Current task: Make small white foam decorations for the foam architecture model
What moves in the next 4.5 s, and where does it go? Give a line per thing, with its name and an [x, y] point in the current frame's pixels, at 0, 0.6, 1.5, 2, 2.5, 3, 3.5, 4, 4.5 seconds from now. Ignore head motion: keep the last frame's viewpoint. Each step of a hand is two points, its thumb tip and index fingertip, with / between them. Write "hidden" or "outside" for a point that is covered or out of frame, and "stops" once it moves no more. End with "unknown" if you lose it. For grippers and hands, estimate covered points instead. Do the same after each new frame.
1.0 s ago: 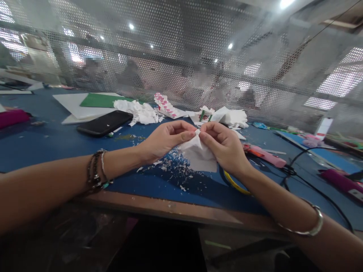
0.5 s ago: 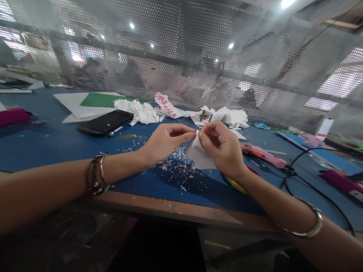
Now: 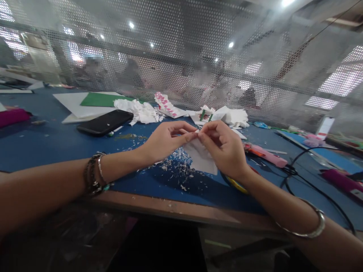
left hand: [198, 135]/[198, 137] [196, 137]/[196, 141] [195, 139]/[196, 143] [196, 139]/[197, 143] [200, 144]/[196, 143] [196, 136]/[200, 136] [198, 135]/[194, 135] [198, 138]/[202, 139] [196, 135]/[195, 139]
right hand: [199, 135]/[201, 136] [197, 141]/[193, 138] [198, 141]/[193, 142] [198, 138]/[197, 141] [198, 139]/[201, 141] [200, 135]/[203, 137] [199, 134]/[203, 137] [199, 136]/[206, 139] [197, 141]/[195, 135]

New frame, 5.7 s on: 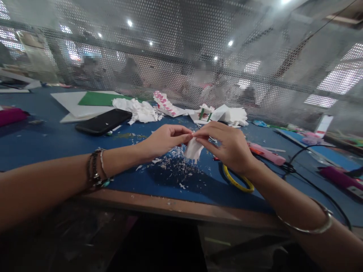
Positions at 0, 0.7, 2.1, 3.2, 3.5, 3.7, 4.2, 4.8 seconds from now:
thin white foam sheet piece: [194, 149] [194, 152] [198, 151] [195, 154] [197, 153] [197, 154] [198, 157] [199, 159]
left hand: [194, 137]/[196, 140] [193, 136]/[194, 139] [196, 138]/[190, 137] [195, 141]/[189, 139] [195, 142]/[190, 141] [195, 142]/[192, 141] [195, 144]/[193, 143] [197, 148]/[196, 144]
right hand: [198, 139]/[192, 140] [197, 141]/[194, 140] [199, 139]/[196, 138] [198, 143]/[194, 140] [198, 141]/[196, 143] [197, 142]/[196, 142] [197, 144]/[199, 145] [197, 141]/[202, 145]

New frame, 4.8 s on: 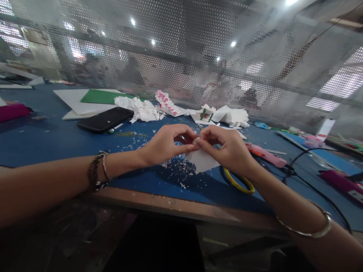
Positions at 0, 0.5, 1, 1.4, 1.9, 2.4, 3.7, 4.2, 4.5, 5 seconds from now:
thin white foam sheet piece: [201, 159] [200, 153] [199, 155] [197, 152] [198, 152] [196, 155] [197, 157] [198, 152] [198, 151] [197, 148]
left hand: [199, 148]/[197, 144] [197, 138]/[199, 138] [200, 139]/[193, 136] [200, 135]/[196, 137] [200, 141]/[204, 138] [199, 139]/[196, 141] [196, 146]/[194, 149] [196, 140]/[196, 142] [195, 139]/[198, 142] [198, 136]/[191, 137]
right hand: [199, 141]/[203, 145] [202, 138]/[204, 139] [200, 138]/[204, 140] [201, 139]/[203, 140] [201, 139]/[205, 140] [199, 143]/[203, 137] [196, 144]/[201, 147] [200, 139]/[202, 141] [200, 136]/[207, 139] [200, 134]/[207, 136]

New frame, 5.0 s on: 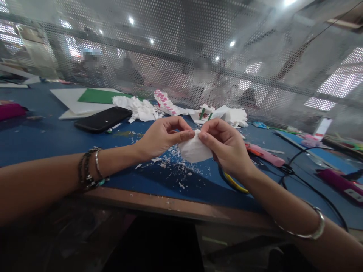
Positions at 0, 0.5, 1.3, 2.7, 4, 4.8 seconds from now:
thin white foam sheet piece: [196, 148] [198, 149] [193, 152] [192, 152] [193, 152] [199, 156]
left hand: [197, 136]/[190, 137] [194, 137]/[197, 140] [198, 138]/[193, 140] [193, 139]/[194, 144] [194, 141]/[192, 143] [194, 146]/[191, 149]
right hand: [199, 134]/[205, 136] [198, 139]/[202, 140] [196, 145]/[193, 142] [196, 149]/[189, 142] [198, 143]/[196, 144] [196, 142]/[199, 145]

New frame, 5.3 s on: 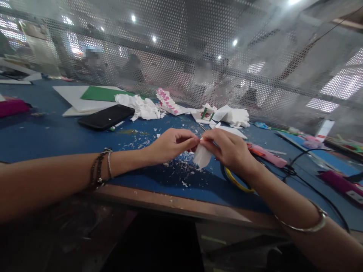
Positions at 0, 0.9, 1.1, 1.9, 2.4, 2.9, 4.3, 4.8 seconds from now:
thin white foam sheet piece: [202, 155] [200, 153] [198, 153] [196, 148] [198, 152] [201, 153] [200, 152] [198, 153]
left hand: [199, 140]/[197, 153] [202, 141]/[201, 144] [203, 140]/[202, 141] [200, 137]/[199, 136] [198, 139]/[201, 138] [198, 139]/[201, 139] [198, 142]/[195, 140] [196, 141]/[194, 140]
right hand: [203, 142]/[201, 146] [206, 142]/[203, 143] [208, 140]/[204, 142] [206, 141]/[204, 140] [199, 142]/[201, 134] [203, 137]/[206, 141] [204, 139]/[205, 142] [202, 143]/[198, 139]

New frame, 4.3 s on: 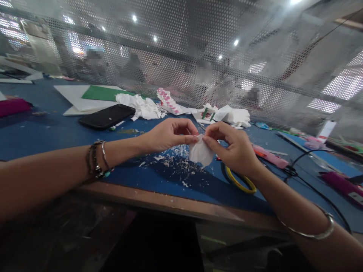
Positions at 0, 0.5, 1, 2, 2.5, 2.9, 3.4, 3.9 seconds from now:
thin white foam sheet piece: [201, 152] [198, 152] [195, 156] [198, 150] [199, 147] [199, 146] [202, 147] [200, 136]
left hand: [198, 142]/[196, 140] [196, 140]/[194, 140] [195, 147]/[194, 146] [196, 138]/[196, 129] [199, 135]/[199, 130] [201, 133]/[204, 130] [202, 138]/[204, 118] [197, 134]/[204, 115]
right hand: [204, 139]/[206, 142] [203, 142]/[199, 139] [199, 144]/[199, 146] [200, 135]/[200, 137] [203, 133]/[202, 135] [205, 136]/[205, 137] [203, 136]/[206, 137] [201, 141]/[205, 142]

